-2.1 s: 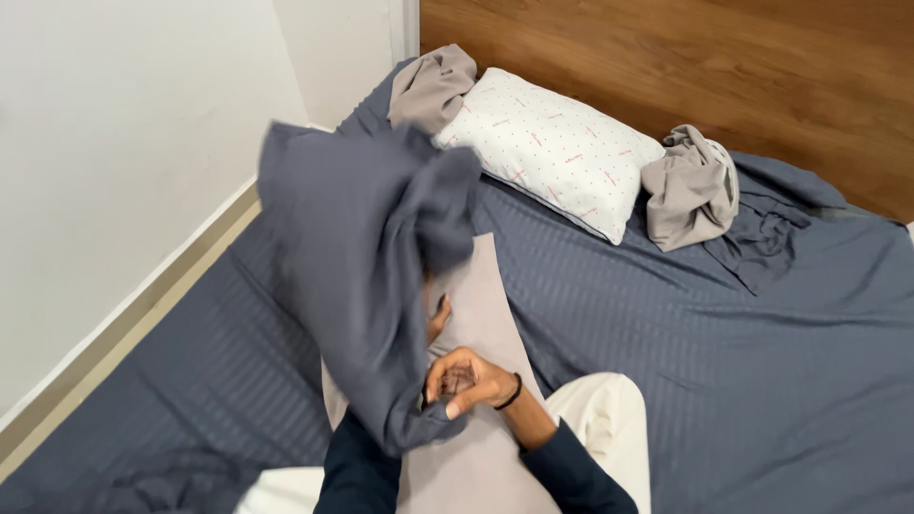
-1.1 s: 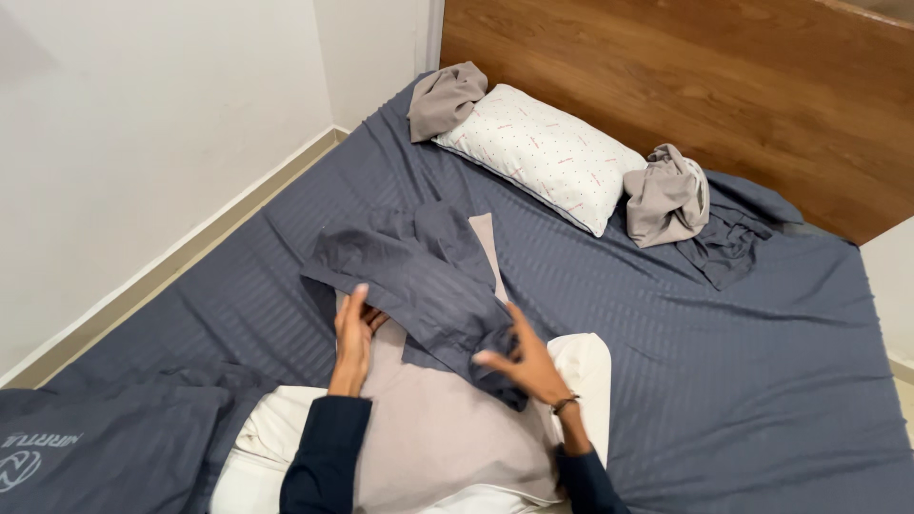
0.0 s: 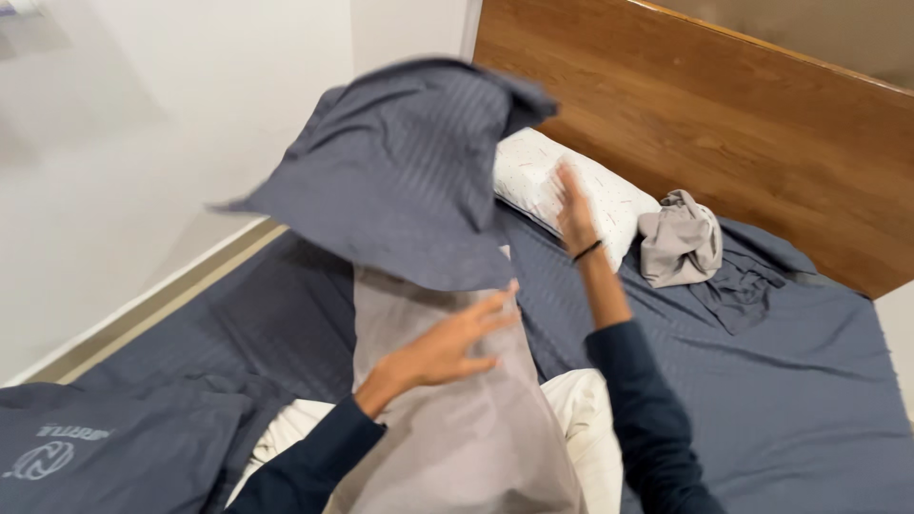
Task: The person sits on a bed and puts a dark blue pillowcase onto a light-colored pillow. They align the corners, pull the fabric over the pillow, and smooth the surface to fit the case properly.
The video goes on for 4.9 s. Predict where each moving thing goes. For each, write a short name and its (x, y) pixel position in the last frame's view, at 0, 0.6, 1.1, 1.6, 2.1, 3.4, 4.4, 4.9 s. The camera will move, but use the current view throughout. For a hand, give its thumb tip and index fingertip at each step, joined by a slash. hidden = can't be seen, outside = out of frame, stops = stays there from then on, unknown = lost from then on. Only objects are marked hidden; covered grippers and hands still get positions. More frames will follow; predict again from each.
dark blue pillowcase: (400, 171) (426, 216) (435, 285) (431, 380) (460, 300) (417, 220) (435, 244) (435, 244)
beige pillow: (446, 393) (446, 393) (446, 393) (446, 393) (446, 393) (446, 393) (452, 398) (454, 441)
left hand: (498, 362)/(513, 321) (441, 344)/(444, 326) (374, 324)/(378, 292) (376, 371)/(401, 356) (320, 194)/(332, 211) (301, 84)/(298, 50) (386, 368)/(364, 360) (358, 428)/(354, 440)
right hand: (568, 171)/(563, 156) (473, 298)/(476, 295) (484, 369)/(469, 375) outside/(638, 495) (543, 238)/(539, 231) (532, 255)/(529, 251) (478, 328)/(533, 320) (484, 400)/(504, 420)

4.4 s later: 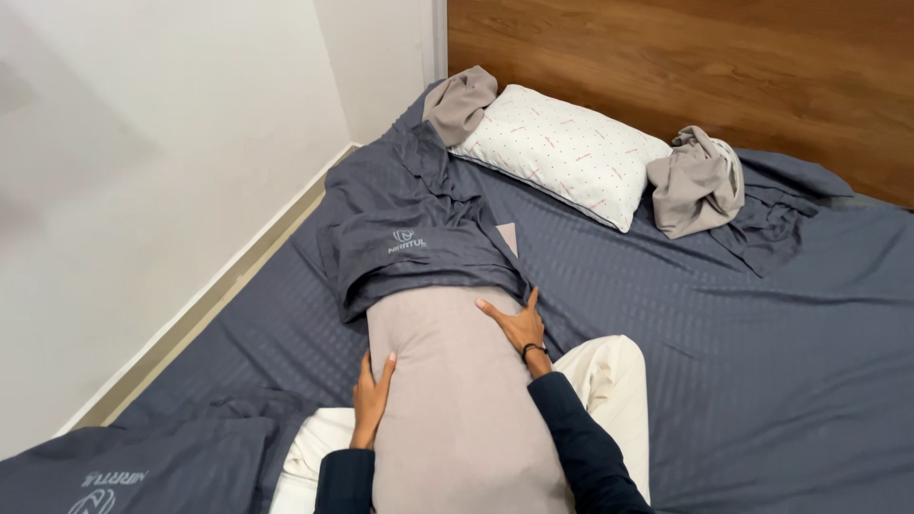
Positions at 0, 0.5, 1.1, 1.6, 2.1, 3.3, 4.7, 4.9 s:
dark blue pillowcase: (407, 221) (407, 221) (407, 221) (410, 218) (421, 203) (457, 199) (360, 217) (347, 219)
beige pillow: (454, 385) (457, 426) (478, 419) (461, 415) (459, 413) (484, 407) (420, 383) (427, 382)
left hand: (392, 358)/(371, 351) (371, 421)/(371, 431) (383, 316)/(382, 314) (355, 326)/(347, 307) (340, 262)/(332, 267) (535, 259)/(542, 251) (333, 313)/(338, 295) (337, 315)/(337, 301)
right hand: (480, 306)/(537, 289) (492, 380)/(516, 396) (545, 311)/(534, 316) (523, 343)/(512, 341) (516, 343)/(505, 346) (494, 350)/(488, 335) (334, 365)/(344, 335) (355, 378)/(346, 322)

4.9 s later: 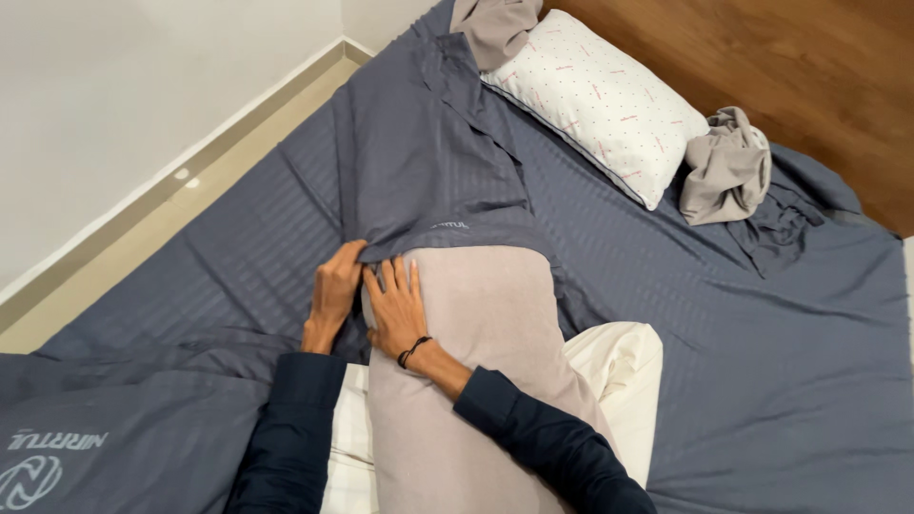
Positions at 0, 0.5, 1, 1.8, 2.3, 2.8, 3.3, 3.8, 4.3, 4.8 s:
dark blue pillowcase: (428, 160) (443, 159) (441, 165) (452, 176) (459, 176) (467, 176) (448, 179) (461, 181) stops
beige pillow: (471, 357) (489, 358) (479, 366) (477, 367) (471, 369) (476, 361) (483, 361) (482, 373) stops
left hand: (358, 257)/(361, 241) (385, 278)/(371, 261) (382, 301)/(352, 278) (353, 311)/(325, 279) (396, 308)/(396, 290) (417, 286)/(403, 289) (540, 241)/(544, 238) (566, 292)/(564, 292) (458, 261)/(462, 241) (384, 296)/(388, 291)
right hand: (373, 330)/(370, 268) (430, 292)/(427, 242) (397, 327)/(406, 270) (392, 355)/(397, 294) (443, 324)/(433, 281) (545, 282)/(527, 286) (538, 293)/(523, 286) (539, 289)/(526, 274) (538, 286)/(537, 292) (565, 268)/(567, 265)

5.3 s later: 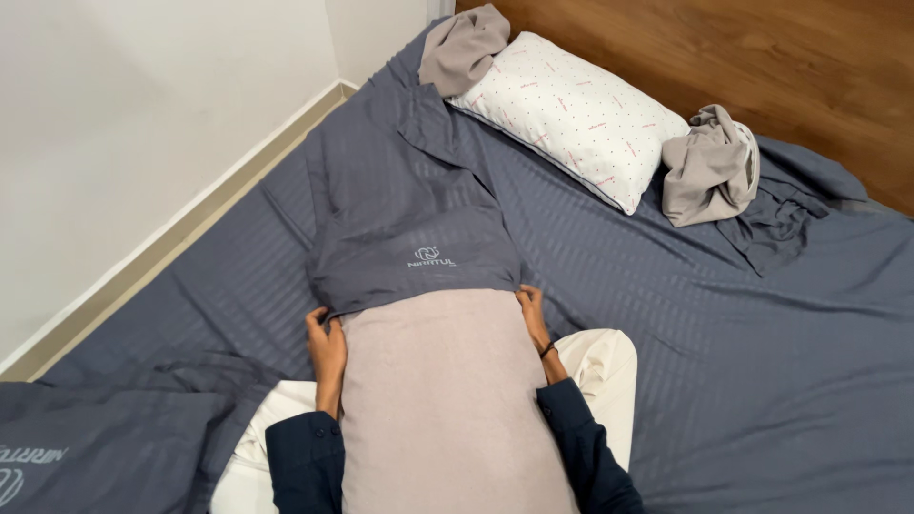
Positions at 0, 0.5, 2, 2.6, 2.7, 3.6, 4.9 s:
dark blue pillowcase: (407, 203) (422, 175) (417, 179) (420, 181) (423, 180) (414, 183) (412, 187)
beige pillow: (440, 385) (452, 342) (461, 374) stops
left hand: (333, 316)/(324, 307) (345, 292)/(327, 277) (542, 288)/(540, 272) (527, 290)/(522, 272) (519, 287)/(520, 273) (449, 280)/(459, 251) (397, 279)/(395, 269)
right hand: (518, 290)/(515, 294) (546, 247)/(551, 250) (549, 268)/(550, 264) (542, 279)/(545, 277) (538, 278)/(542, 273) (479, 251)/(476, 236) (498, 268)/(496, 260)

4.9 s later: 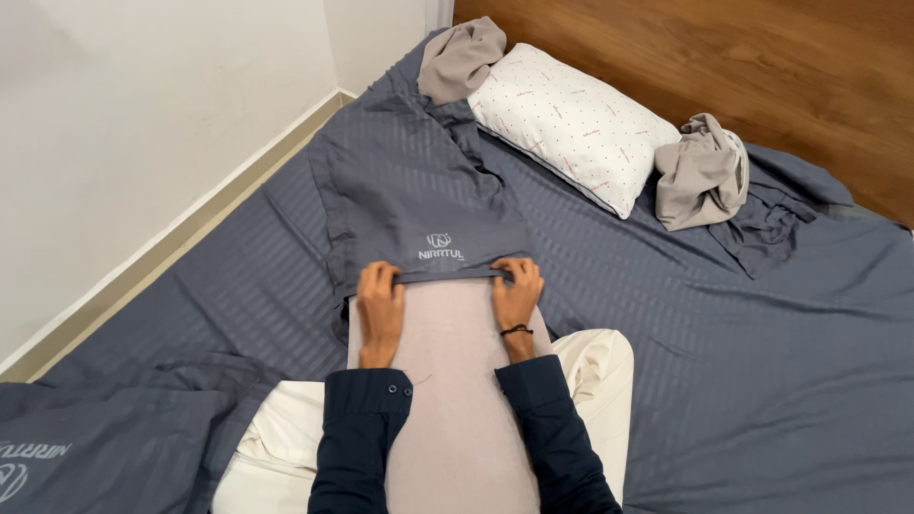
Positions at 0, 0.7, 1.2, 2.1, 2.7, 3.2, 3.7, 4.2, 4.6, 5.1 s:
dark blue pillowcase: (414, 193) (417, 197) (416, 200) (409, 195) (413, 199) (425, 199) (430, 201) stops
beige pillow: (450, 378) (450, 378) (450, 378) (451, 378) (447, 383) (448, 380) (475, 379) (493, 387) (500, 387) (481, 393)
left hand: (399, 283)/(397, 274) (352, 313)/(346, 305) (353, 305)/(352, 297) (346, 312)/(330, 298) (351, 314)/(352, 306) (361, 319)/(360, 310) (500, 262)/(510, 249) (535, 301)/(536, 297) (523, 291)/(529, 271) (493, 292)/(494, 279)
right hand: (498, 273)/(497, 265) (536, 289)/(531, 277) (495, 286)/(484, 268) (374, 344)/(366, 292) (373, 356)/(371, 309) (522, 294)/(523, 306) (521, 298)/(505, 294) (517, 307)/(506, 296) (524, 296)/(508, 295) (545, 296)/(547, 296)

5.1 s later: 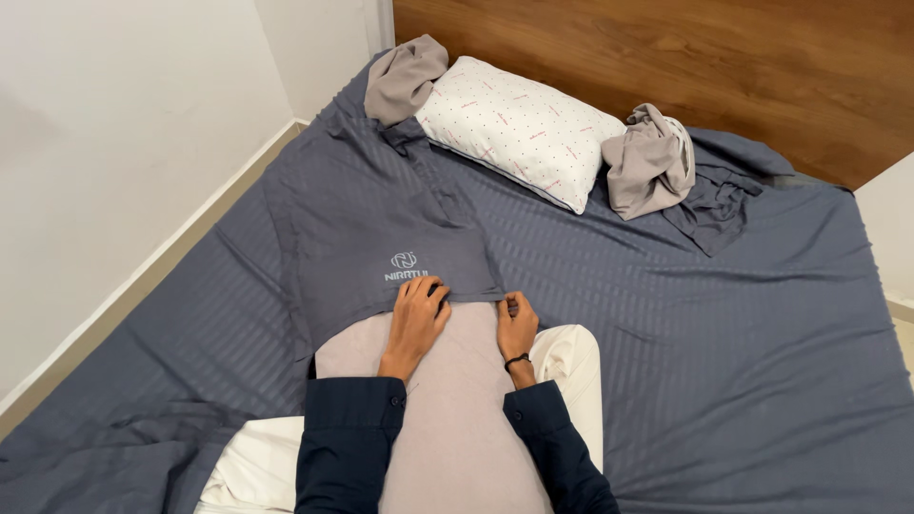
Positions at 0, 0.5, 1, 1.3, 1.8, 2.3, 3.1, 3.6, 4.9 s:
dark blue pillowcase: (378, 226) (378, 232) (371, 226) (370, 226) (373, 230) (384, 227) (373, 214) stops
beige pillow: (446, 400) (446, 400) (446, 400) (446, 400) (446, 400) (446, 400) (406, 370) (417, 370) (417, 370)
left hand: (447, 303)/(446, 290) (445, 302)/(443, 282) (384, 305)/(381, 289) (384, 310)/(384, 297) (328, 336)/(327, 324) (326, 337)/(310, 312) (318, 335)/(308, 307) (370, 285)/(375, 260) (333, 318)/(332, 297)
right hand: (503, 300)/(506, 299) (503, 327)/(506, 324) (425, 299)/(418, 285) (431, 313)/(423, 307) (481, 303)/(481, 283) (497, 295)/(492, 278) (492, 294)/(491, 276) (431, 273)/(424, 267) (487, 290)/(487, 273)

